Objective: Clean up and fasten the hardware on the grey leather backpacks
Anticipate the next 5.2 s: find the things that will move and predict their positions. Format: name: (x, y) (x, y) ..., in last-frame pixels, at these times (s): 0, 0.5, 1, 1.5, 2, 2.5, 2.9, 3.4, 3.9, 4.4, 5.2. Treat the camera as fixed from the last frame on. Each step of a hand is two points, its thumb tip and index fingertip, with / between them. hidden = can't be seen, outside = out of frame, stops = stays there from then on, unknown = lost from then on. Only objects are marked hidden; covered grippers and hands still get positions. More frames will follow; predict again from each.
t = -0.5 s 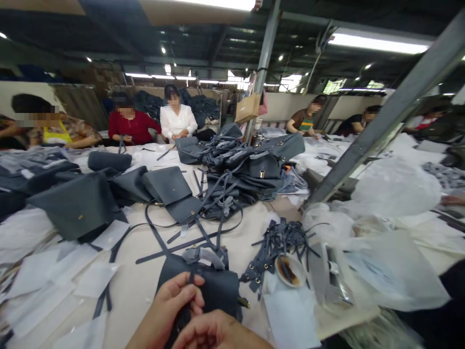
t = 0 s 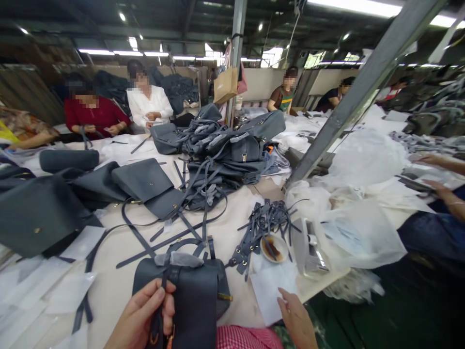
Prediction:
grey leather backpack with gold clasp: (183, 302) (187, 288) (158, 294) (156, 297) (158, 296) (153, 299) (153, 309) (156, 307) (156, 308) (161, 311) (161, 311)
white tissue wrapping sheet: (275, 293) (236, 271) (193, 299) (194, 297) (199, 304) (206, 289) (202, 293) (188, 295) (183, 307) (183, 302) (180, 307)
grey leather hang tag with gold buckle: (158, 320) (163, 304) (163, 325) (167, 325) (170, 324) (176, 274) (165, 295) (182, 311) (180, 317) (176, 319) (173, 327)
left hand: (169, 286)/(173, 290) (173, 277)/(176, 283) (182, 279)/(181, 278) (182, 281)/(176, 276) (187, 285)/(182, 278) (187, 269)/(183, 269) (179, 268)/(175, 275) (182, 285)/(181, 291) (165, 321)/(159, 323) (171, 333)/(161, 303) (167, 339)/(161, 318)
right hand: (272, 298)/(277, 296) (237, 253)/(242, 258) (193, 282)/(204, 266) (194, 284)/(206, 269) (198, 282)/(204, 276) (203, 276)/(205, 273) (201, 273)/(198, 282) (186, 277)/(181, 280) (185, 282)/(186, 279) (191, 278)/(191, 272) (176, 280)/(184, 263)

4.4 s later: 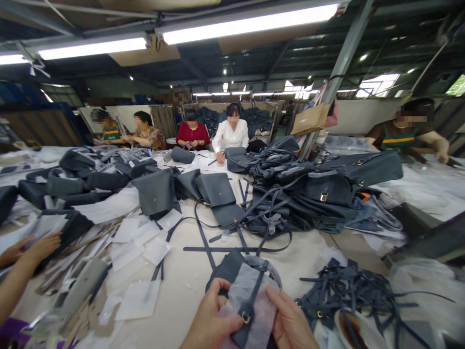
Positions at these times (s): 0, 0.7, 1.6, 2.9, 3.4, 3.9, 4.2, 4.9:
grey leather backpack with gold clasp: (236, 293) (236, 293) (236, 293) (236, 293) (244, 308) (244, 307) (244, 309) (247, 311)
white tissue wrapping sheet: (251, 305) (248, 309) (252, 319) (280, 320) (270, 320) (260, 323) (255, 321) (251, 330)
left hand: (242, 323)/(233, 293) (238, 326)/(231, 306) (249, 297)/(248, 301) (275, 298)/(274, 295) (275, 290)/(268, 283) (272, 304)/(265, 287) (272, 302)/(265, 287) (268, 292)/(260, 291)
right hand: (266, 287)/(260, 284) (254, 280)/(254, 271) (256, 280)/(257, 276) (275, 334)/(280, 339) unknown

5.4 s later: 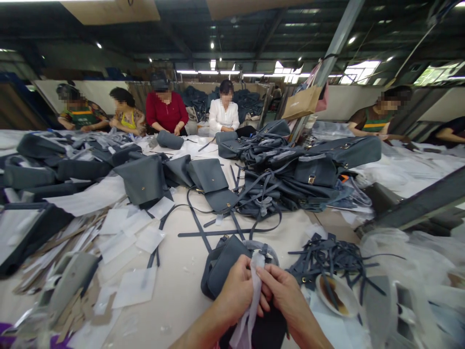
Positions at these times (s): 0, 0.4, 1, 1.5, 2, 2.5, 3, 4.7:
white tissue wrapping sheet: (251, 301) (256, 298) (253, 289) (253, 284) (254, 275) (255, 286) (250, 308) (245, 301)
left hand: (272, 271)/(259, 270) (264, 312)/(256, 304) (252, 295)/(248, 299) (247, 297)/(255, 281) (249, 285)/(259, 275) (258, 281)/(262, 292) (266, 284)/(261, 290) (262, 268)/(258, 267)
right hand: (257, 266)/(261, 284) (260, 260)/(264, 278) (259, 257)/(265, 272) (259, 257)/(263, 273) (259, 260)/(258, 275) (263, 263)/(261, 282) (263, 260)/(260, 270) (259, 271)/(264, 275)

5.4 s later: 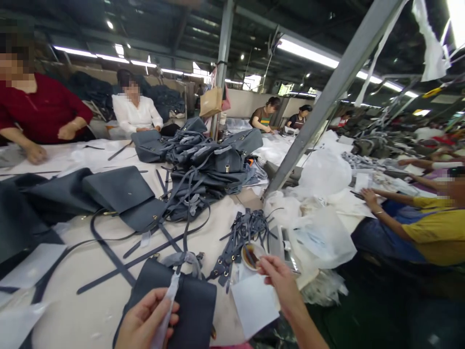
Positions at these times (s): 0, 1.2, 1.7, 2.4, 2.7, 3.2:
grey leather backpack with gold clasp: (174, 308) (173, 308) (155, 321) stops
white tissue wrapping sheet: (167, 308) (171, 317) (168, 313) (164, 308) (156, 334) (149, 342)
left hand: (178, 296)/(174, 296) (178, 304)/(185, 296) (167, 325)/(179, 313) (166, 309)/(177, 294) (162, 306)/(173, 301) (157, 315)/(153, 328)
right hand: (261, 258)/(259, 261) (199, 299)/(207, 314) (171, 290)/(189, 297) (169, 293)/(181, 306) (163, 305)/(172, 314) (163, 302)/(163, 291)

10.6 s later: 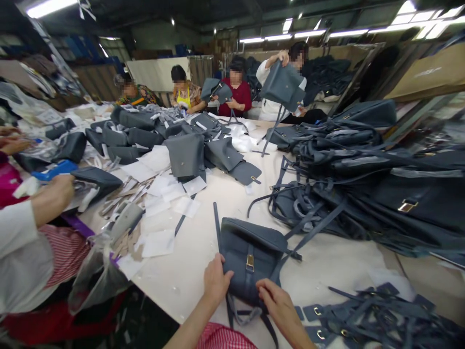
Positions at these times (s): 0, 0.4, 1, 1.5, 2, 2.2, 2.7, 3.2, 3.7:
grey leather backpack with gold clasp: (251, 262) (252, 263) (242, 282) (251, 293) (251, 294) (252, 293) (252, 285) stops
left hand: (228, 273)/(225, 262) (238, 280)/(240, 277) (220, 310)/(221, 299) (222, 280)/(224, 274) (232, 291)/(241, 293) (231, 290)/(241, 289) (245, 297)/(249, 297) (247, 291)/(249, 302) (242, 294)/(245, 302)
right hand: (260, 287)/(255, 293) (262, 267)/(258, 254) (239, 322)/(236, 319) (261, 293)/(265, 299) (259, 300)/(260, 304) (261, 301)/(261, 302) (255, 300)/(255, 306) stops

